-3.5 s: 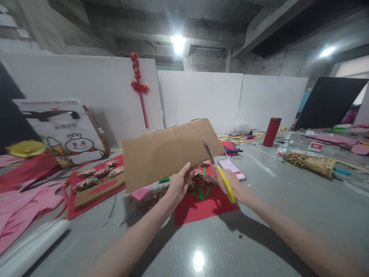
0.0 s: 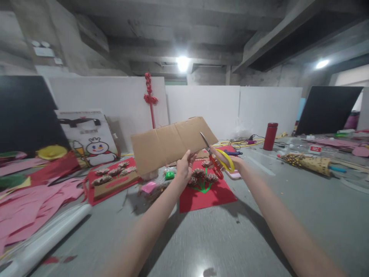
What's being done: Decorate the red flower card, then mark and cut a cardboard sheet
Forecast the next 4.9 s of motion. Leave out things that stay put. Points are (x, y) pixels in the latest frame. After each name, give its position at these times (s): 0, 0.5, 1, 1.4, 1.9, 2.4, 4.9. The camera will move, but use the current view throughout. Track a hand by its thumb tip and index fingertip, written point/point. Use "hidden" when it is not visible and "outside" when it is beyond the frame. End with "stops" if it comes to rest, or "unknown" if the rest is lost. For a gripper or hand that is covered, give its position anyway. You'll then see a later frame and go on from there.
large brown cardboard sheet: (172, 144) (176, 154) (173, 148) (170, 145) (173, 145) (175, 147) (173, 133)
left hand: (190, 152)/(190, 151) (191, 156)/(192, 154) (190, 155)/(193, 152) (190, 154)/(192, 152) (192, 155)/(195, 153) (193, 156)/(197, 153) (185, 145)/(185, 148)
right hand: (219, 149)/(216, 159) (211, 156)/(213, 166) (210, 150)/(207, 163) (211, 149)/(205, 165) (208, 149)/(208, 162) (209, 148)/(207, 164) (204, 147)/(207, 163)

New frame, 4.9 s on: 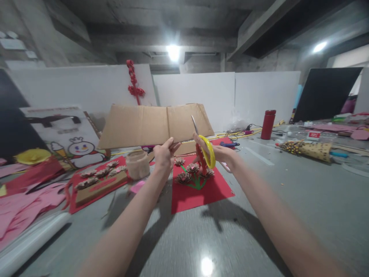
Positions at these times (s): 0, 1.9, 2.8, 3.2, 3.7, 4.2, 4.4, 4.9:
large brown cardboard sheet: (157, 125) (171, 131) (175, 121) (164, 115) (156, 115) (147, 114) (152, 114) (142, 111)
scissors with yellow and red handles: (202, 147) (231, 129) (228, 132) (216, 133) (219, 139) (211, 149) (209, 148) (207, 149)
left hand: (174, 138)/(173, 141) (176, 153)/(169, 158) (171, 139)/(169, 143) (163, 136)/(158, 145) unknown
right hand: (194, 138)/(198, 158) (216, 132)/(221, 135) (209, 135)/(217, 136) (205, 138)/(212, 140) (216, 136)/(215, 148) (203, 152)/(210, 159) (199, 150)/(206, 159) (199, 152)/(205, 160)

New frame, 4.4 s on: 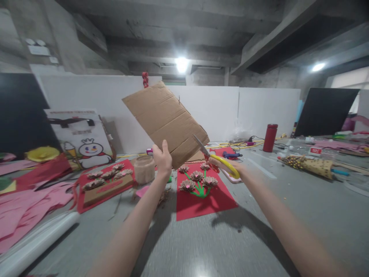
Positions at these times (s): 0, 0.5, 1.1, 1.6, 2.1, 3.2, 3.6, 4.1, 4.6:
large brown cardboard sheet: (166, 124) (158, 121) (162, 120) (162, 121) (163, 121) (167, 120) (166, 119) (166, 122) hidden
scissors with yellow and red handles: (216, 158) (215, 159) (212, 158) (209, 158) (208, 159) (208, 160) (207, 160) (206, 161) (229, 147)
left hand: (165, 141)/(162, 151) (161, 141)/(160, 150) (163, 140)/(161, 150) (161, 139)/(160, 149) (162, 139)/(160, 149) (167, 140)/(165, 146) (167, 140)/(165, 144) (165, 141)/(162, 149) unknown
right hand: (207, 160)/(213, 169) (207, 161)/(211, 170) (204, 158)/(208, 169) (201, 159)/(209, 166) (201, 158)/(210, 166) (201, 160)/(208, 170) (200, 160)/(208, 170) (198, 161)/(206, 172) (220, 145)/(224, 156)

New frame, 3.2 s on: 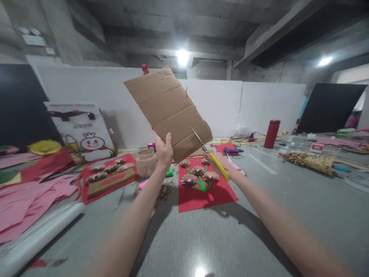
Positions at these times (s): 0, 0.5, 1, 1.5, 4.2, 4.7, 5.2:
large brown cardboard sheet: (169, 113) (168, 113) (168, 116) hidden (230, 120) (213, 129) (198, 139)
scissors with yellow and red handles: (210, 155) (209, 154) (208, 155) (231, 142) (245, 135) (234, 139) hidden
small brown cardboard strip: hidden hidden hidden hidden (157, 148) (172, 152) hidden
right hand: (202, 154)/(209, 165) (202, 155)/(209, 165) (200, 155)/(207, 166) (222, 140)/(225, 151) (230, 139)/(237, 140) (223, 145)/(230, 143) unknown

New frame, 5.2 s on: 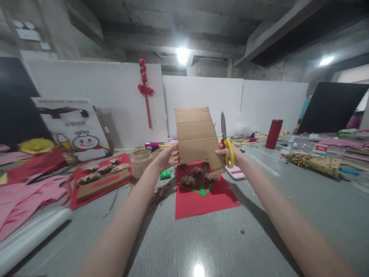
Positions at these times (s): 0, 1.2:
left hand: (179, 145)/(183, 148) (187, 159)/(188, 149)

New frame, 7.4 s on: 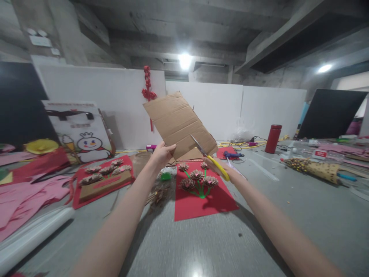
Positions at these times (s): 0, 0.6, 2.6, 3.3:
large brown cardboard sheet: (178, 127) (178, 123) stops
left hand: (177, 147)/(176, 139) (178, 145)/(176, 138) (177, 137)/(176, 136) (178, 140)/(177, 140)

